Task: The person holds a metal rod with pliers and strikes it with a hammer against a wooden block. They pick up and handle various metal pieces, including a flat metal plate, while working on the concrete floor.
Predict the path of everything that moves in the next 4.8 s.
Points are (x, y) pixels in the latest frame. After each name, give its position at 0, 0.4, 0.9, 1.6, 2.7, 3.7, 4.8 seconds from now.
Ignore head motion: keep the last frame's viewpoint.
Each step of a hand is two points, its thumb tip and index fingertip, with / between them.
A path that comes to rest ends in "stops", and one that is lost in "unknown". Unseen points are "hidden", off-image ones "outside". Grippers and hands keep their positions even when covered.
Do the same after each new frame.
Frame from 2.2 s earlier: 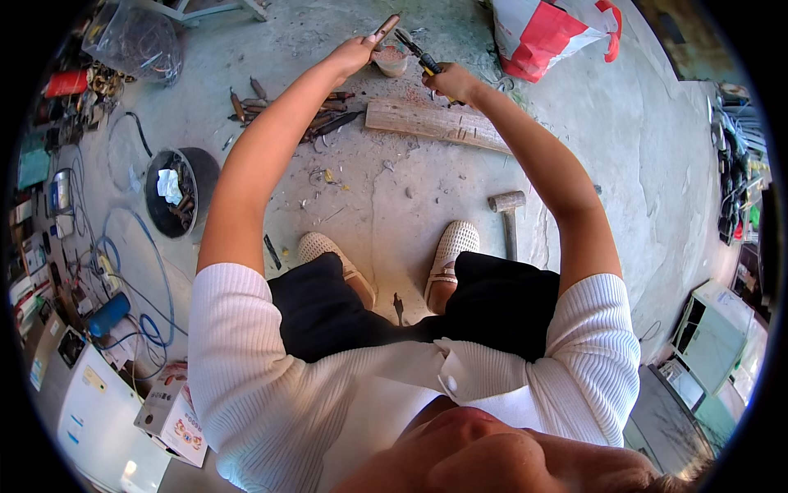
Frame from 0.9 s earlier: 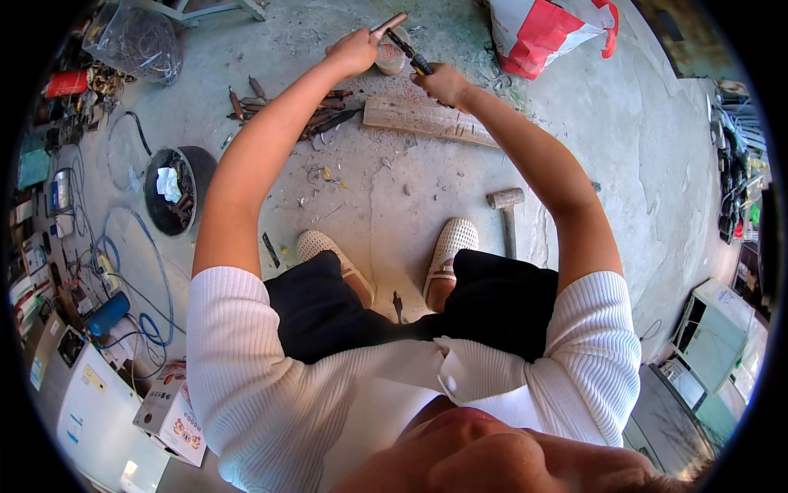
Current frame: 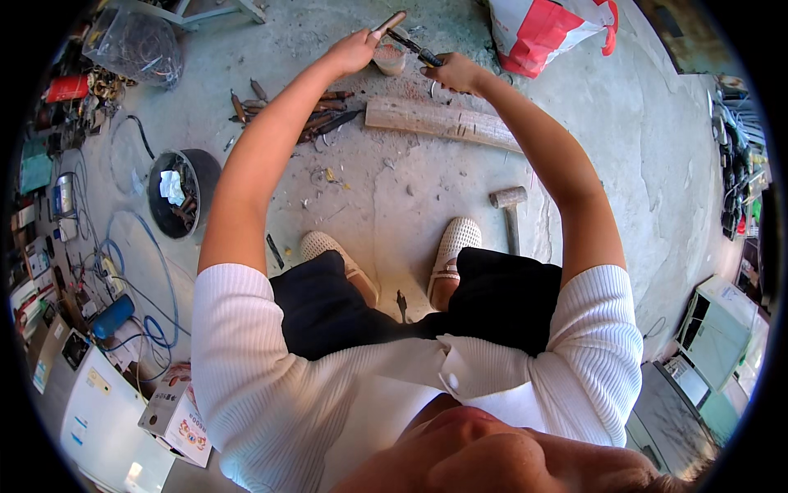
right hand: (423, 70)/(435, 74) (415, 76)/(430, 85) (412, 74)/(426, 82) (409, 75)/(418, 83) (417, 66)/(432, 68) (409, 74)/(416, 83) (424, 65)/(430, 75)

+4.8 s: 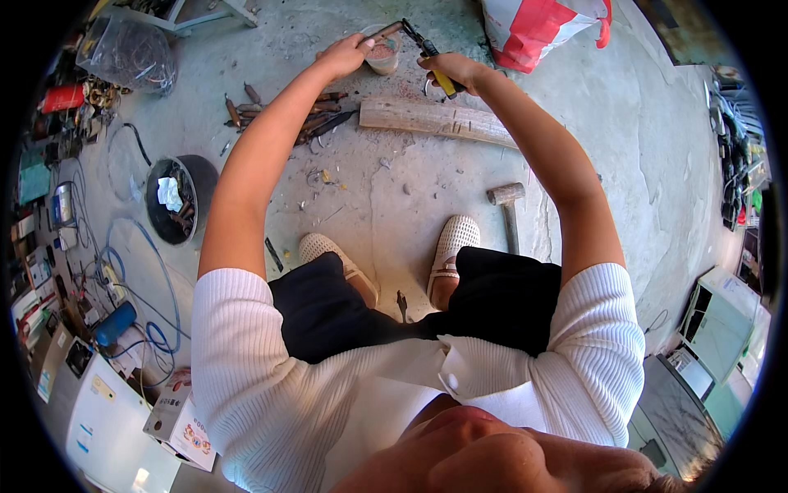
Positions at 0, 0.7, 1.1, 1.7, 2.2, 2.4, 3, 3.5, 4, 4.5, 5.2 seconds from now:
yellow and black pliers: (430, 53) (428, 44) (424, 48) (427, 59) (422, 59) (427, 56) (427, 49) (426, 39) (411, 66) stops
right hand: (415, 63)/(422, 73) (420, 56)/(436, 63) (412, 60)/(418, 68) (428, 80)/(432, 83) (415, 80)/(420, 79) (420, 78)/(421, 76) (416, 68)/(419, 66) (416, 57)/(426, 56) (399, 82)/(408, 88) (393, 80)/(404, 87) (403, 77)/(418, 80)

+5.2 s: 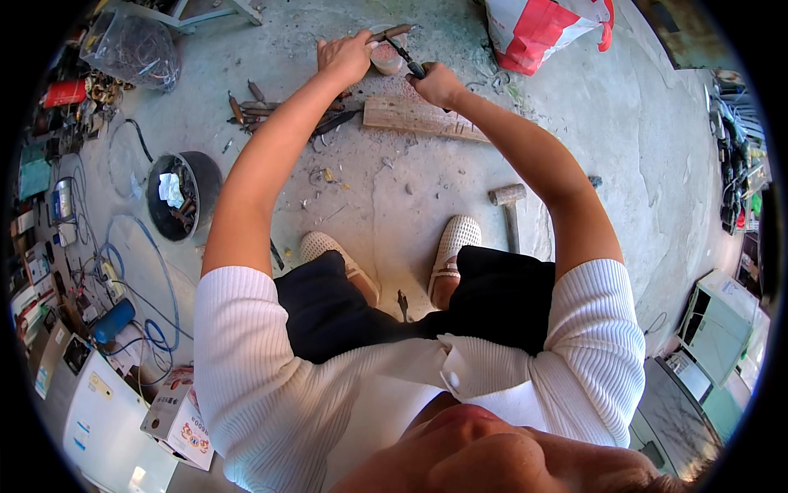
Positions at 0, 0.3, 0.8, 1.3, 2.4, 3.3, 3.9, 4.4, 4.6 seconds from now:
yellow and black pliers: (415, 68) (417, 63) (434, 51) (433, 46) (413, 34) (408, 33) outside (513, 9) (464, 56)
copper filter tube: (389, 33) (389, 30) (384, 35) (393, 37) (364, 26) (354, 23) (324, 37) (266, 78) (276, 101)
left hand: (372, 45)/(367, 39) (374, 46)/(367, 37) (367, 48)/(363, 39) (376, 49)/(373, 42) (376, 33)/(358, 18) (371, 24)/(358, 18) (336, 32)/(330, 32) (278, 73)/(273, 70) (280, 102)/(278, 96)
right hand: (408, 77)/(423, 80) (408, 75)/(427, 75) (420, 64)/(434, 70) (422, 58)/(438, 58) (427, 50)/(435, 34) (410, 52)/(426, 38) outside/(573, 1) (504, 19)/(517, 3) (466, 73)/(468, 41)

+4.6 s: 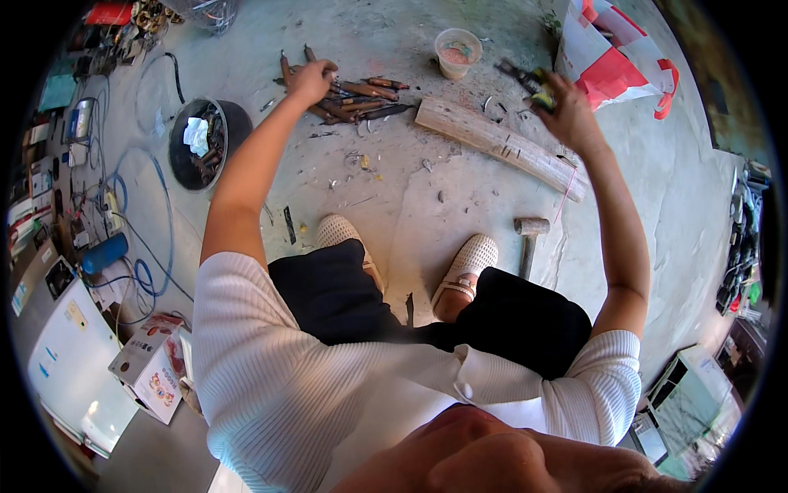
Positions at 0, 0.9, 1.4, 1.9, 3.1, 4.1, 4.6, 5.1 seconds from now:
yellow and black pliers: (533, 85) (462, 135) (459, 130) (458, 129) (456, 130) (461, 112) (459, 107) (450, 117)
copper filter tube: hidden (400, 82) (419, 91) (422, 93) (425, 92) (458, 67) (450, 62) (443, 74)
left hand: (333, 75)/(332, 69) (393, 86)/(401, 90) (417, 94)/(419, 104) (420, 96)/(421, 103) (419, 93)/(422, 102) (481, 176)/(452, 139) (481, 176)/(463, 137) (467, 181)/(443, 145)
right hand: (531, 102)/(540, 72) (455, 157)/(455, 150) (452, 150)/(453, 145) (451, 150)/(451, 146) (447, 149)/(446, 137) (450, 116)/(445, 121) (446, 126)/(443, 112) (438, 130)/(440, 129)

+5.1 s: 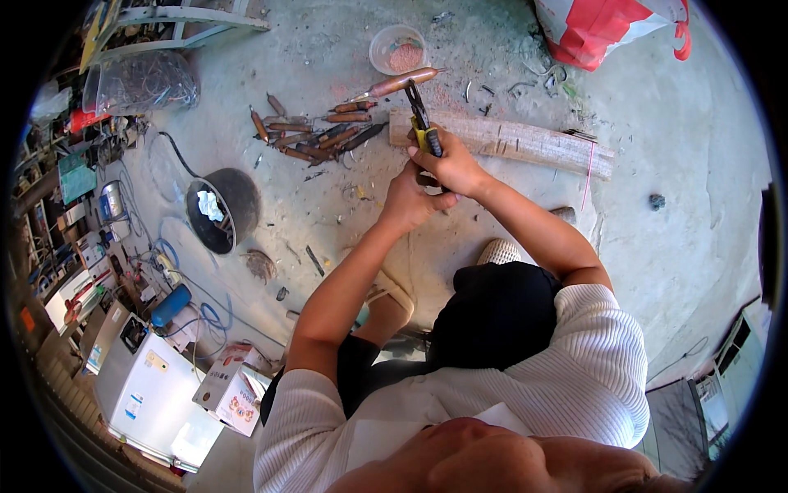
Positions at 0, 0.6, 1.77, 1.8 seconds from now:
yellow and black pliers: (424, 128) (432, 129) (426, 48) (425, 47)
copper filter tube: (400, 83) (401, 84) (368, 28) (366, 26)
left hand: (458, 199)/(430, 157) (457, 190)/(455, 169) (375, 48)/(368, 67) (374, 45)/(368, 65)
right hand: (411, 152)/(417, 145) (422, 145)/(436, 147) (435, 70)/(437, 55) (432, 68)/(437, 55)

